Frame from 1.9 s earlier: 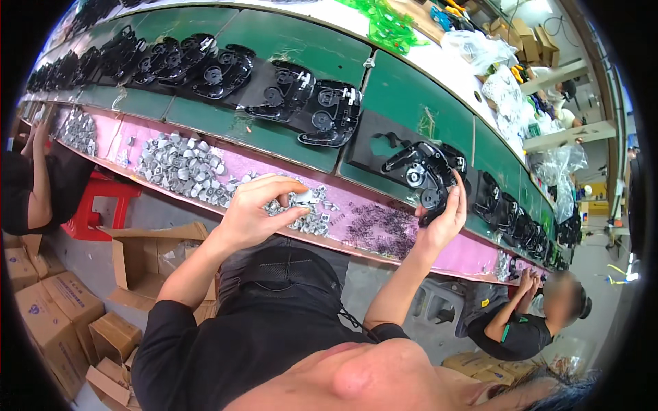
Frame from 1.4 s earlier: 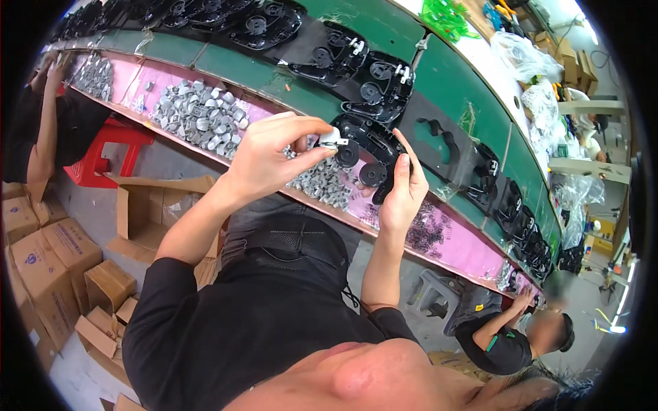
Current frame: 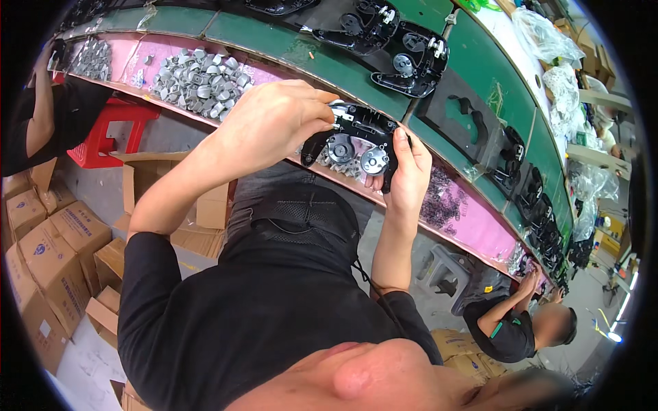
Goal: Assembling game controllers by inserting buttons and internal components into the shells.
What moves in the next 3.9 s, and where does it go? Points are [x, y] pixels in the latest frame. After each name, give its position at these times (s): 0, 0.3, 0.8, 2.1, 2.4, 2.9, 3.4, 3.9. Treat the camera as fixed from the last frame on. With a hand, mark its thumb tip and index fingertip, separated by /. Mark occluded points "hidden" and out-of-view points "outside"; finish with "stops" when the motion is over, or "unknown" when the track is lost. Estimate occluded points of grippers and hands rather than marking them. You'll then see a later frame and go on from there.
black controller shell: [358, 136] [355, 137] [352, 136] [347, 140] [347, 137] [463, 120] [478, 121] [478, 121]
grey trigger button assembly: [340, 114] [339, 119] [335, 119] [326, 121] [329, 119] [475, 99] [486, 109] [486, 109]
left hand: [321, 129]/[322, 117] [321, 131]/[320, 119] [315, 132]/[316, 119] [309, 133]/[311, 124] [306, 122]/[309, 112] [295, 97]/[296, 100] [279, 91]/[272, 110] [286, 95]/[288, 102]
right hand: [401, 128]/[380, 116] [396, 129]/[377, 121] [388, 126]/[370, 121] [385, 129]/[366, 127] [386, 125]/[368, 123] [490, 147]/[479, 130] [488, 137]/[499, 139] [406, 155]/[408, 149]

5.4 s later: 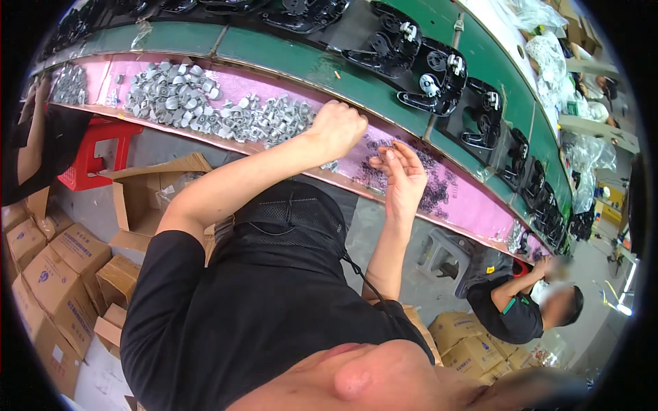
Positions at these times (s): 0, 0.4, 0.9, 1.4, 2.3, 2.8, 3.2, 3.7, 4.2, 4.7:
grey trigger button: hidden hidden hidden hidden [238, 97] [255, 100] [277, 105] [269, 107] [273, 111] [276, 111]
small grey plastic bracket: hidden [337, 129] [320, 136] [280, 140] [210, 124] [241, 109] [260, 125] [269, 124] [268, 127] [276, 120]
small black spring: [386, 150] [367, 126] [326, 126] hidden hidden hidden hidden hidden hidden hidden
left hand: [350, 130]/[350, 127] [326, 134]/[334, 125] [309, 142]/[313, 132] [274, 144]/[281, 126] [208, 129]/[211, 114] [235, 115]/[239, 98] [253, 128]/[263, 114] [256, 138]/[265, 121] [258, 135]/[261, 122] [261, 131]/[263, 120]
right hand: [389, 153]/[393, 139] [371, 130]/[371, 113] [329, 125]/[329, 110] [299, 118]/[284, 110] [244, 104]/[237, 90] [253, 111]/[253, 91] [274, 112]/[271, 85] [283, 109]/[276, 85] [287, 107]/[270, 101] [290, 110]/[279, 100]

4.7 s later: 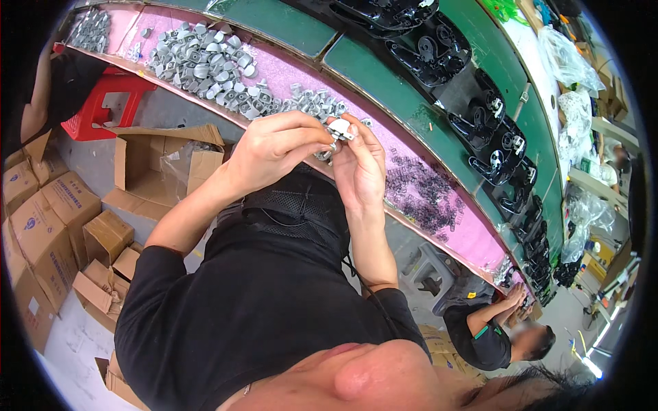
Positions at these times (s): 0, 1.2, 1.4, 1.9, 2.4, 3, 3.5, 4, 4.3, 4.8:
black controller shell: [432, 53] [432, 53] [432, 53] [458, 70] [417, 92] [347, 101] [333, 116] [334, 122] [336, 122] [451, 114]
grey trigger button: [339, 127] [344, 124] [342, 125] [320, 113] [313, 83] [331, 84] [321, 94] [326, 101] [325, 101] [463, 90]
small grey plastic bracket: [337, 138] [350, 133] [345, 134] [325, 121] [320, 88] [340, 89] hidden hidden hidden hidden
left hand: [319, 146]/[327, 137] [336, 137]/[350, 116] [331, 138]/[340, 114] [313, 126]/[318, 104] [304, 99]/[308, 71] [323, 97]/[329, 73] [311, 99]/[330, 68] [308, 111]/[309, 101] [303, 107]/[304, 97] [280, 79]/[286, 73]
right hand: [354, 131]/[343, 115] [414, 113]/[415, 114] [452, 82]/[454, 99] [473, 78]/[477, 85] [442, 89]/[446, 80] [367, 99]/[379, 85] [358, 108]/[363, 98] [357, 110]/[357, 101] [356, 108]/[354, 102] [468, 124]/[462, 113]

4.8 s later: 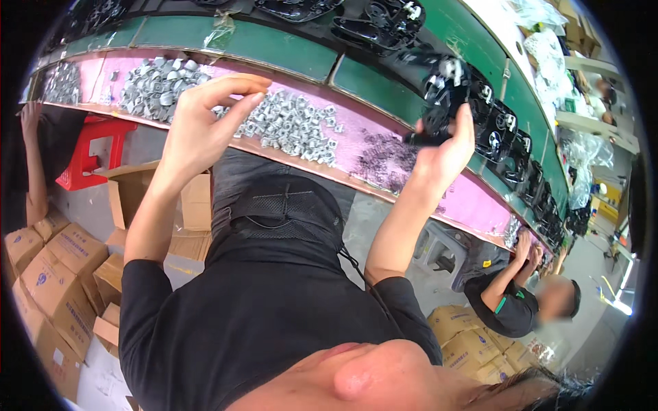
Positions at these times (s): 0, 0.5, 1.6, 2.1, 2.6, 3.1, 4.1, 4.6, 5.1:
black controller shell: [442, 98] [394, 119] [342, 129] [343, 126] [461, 75] [449, 82] stops
grey trigger button: [448, 70] [379, 94] [319, 116] [319, 111] [476, 61] [467, 72] stops
small black spring: hidden hidden hidden hidden hidden hidden [352, 122] [354, 132] [377, 127]
left hand: [258, 96]/[263, 88] [297, 103]/[311, 75] [305, 121]/[341, 94] [307, 120]/[339, 87] [263, 82]/[271, 62] [314, 112]/[312, 105] [306, 100]/[301, 87] [345, 132]/[345, 133] [339, 136]/[335, 129]
right hand: [460, 103]/[451, 93] [436, 109]/[427, 95] [372, 108]/[360, 100] [375, 107]/[363, 98] [481, 94]/[486, 83] [381, 126]/[383, 122] [352, 120]/[357, 116] [360, 129]/[366, 124] [383, 126]/[382, 122]

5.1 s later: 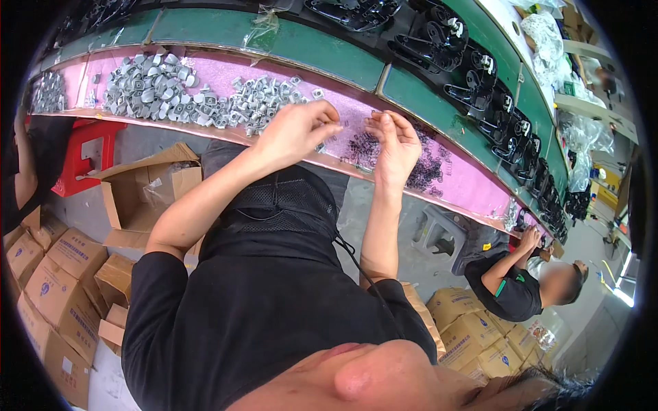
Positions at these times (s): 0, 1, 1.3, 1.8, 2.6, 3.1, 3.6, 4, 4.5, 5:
grey trigger button: hidden hidden hidden hidden hidden [207, 83] [246, 100] [251, 95] stops
small grey plastic bracket: hidden hidden hidden [302, 116] [159, 114] [172, 108] [234, 127] [235, 120] [241, 116] [246, 114]
small black spring: [378, 117] [369, 114] [350, 109] [311, 105] hidden hidden hidden hidden hidden hidden
left hand: [338, 129]/[334, 120] [300, 81]/[297, 75] [305, 88]/[301, 79] [299, 122]/[303, 107] [161, 120]/[157, 104] [171, 117]/[169, 100] [231, 136]/[241, 117] [231, 129]/[240, 109] [236, 123]/[245, 106] [237, 121]/[244, 104]
right hand: [385, 116]/[384, 111] [368, 117]/[369, 100] [356, 109]/[357, 93] [315, 105]/[314, 90] [195, 84]/[202, 70] [209, 83]/[204, 75] [253, 94]/[240, 85] [256, 102]/[249, 83] [267, 93]/[258, 76] [267, 98]/[256, 81]

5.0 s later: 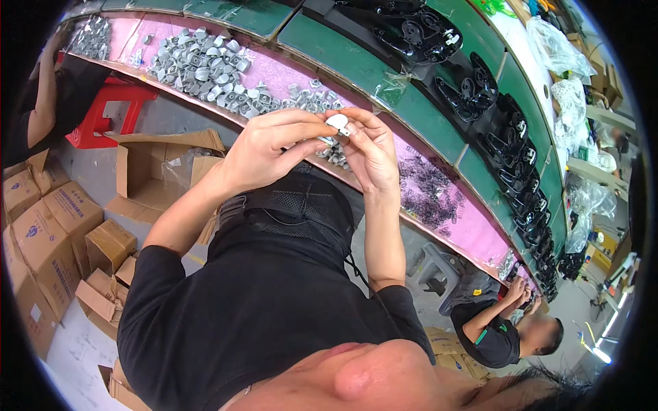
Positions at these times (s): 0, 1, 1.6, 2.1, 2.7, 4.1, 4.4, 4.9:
black controller shell: [468, 88] [468, 88] [468, 91] [425, 133] [363, 118] [341, 116] [362, 112] [470, 105]
grey trigger button: [337, 122] [342, 133] [340, 126] [346, 112] [347, 95] [328, 100] [353, 94] [485, 99]
small grey plastic bracket: [329, 140] [349, 140] [344, 135] [355, 119] [354, 98] hidden hidden hidden
left hand: [317, 143]/[331, 131] [333, 144]/[350, 121] [331, 139]/[342, 117] [336, 125]/[347, 101] [338, 104]/[345, 85] [307, 103]/[313, 97] [300, 75]/[306, 66] [351, 54]/[354, 13]
right hand: [349, 129]/[343, 109] [354, 132]/[355, 112] [468, 114]/[449, 125] [450, 145]/[450, 127] [379, 121]/[390, 100] [368, 113]/[358, 112] [397, 113]/[382, 117] [485, 124]/[495, 127]

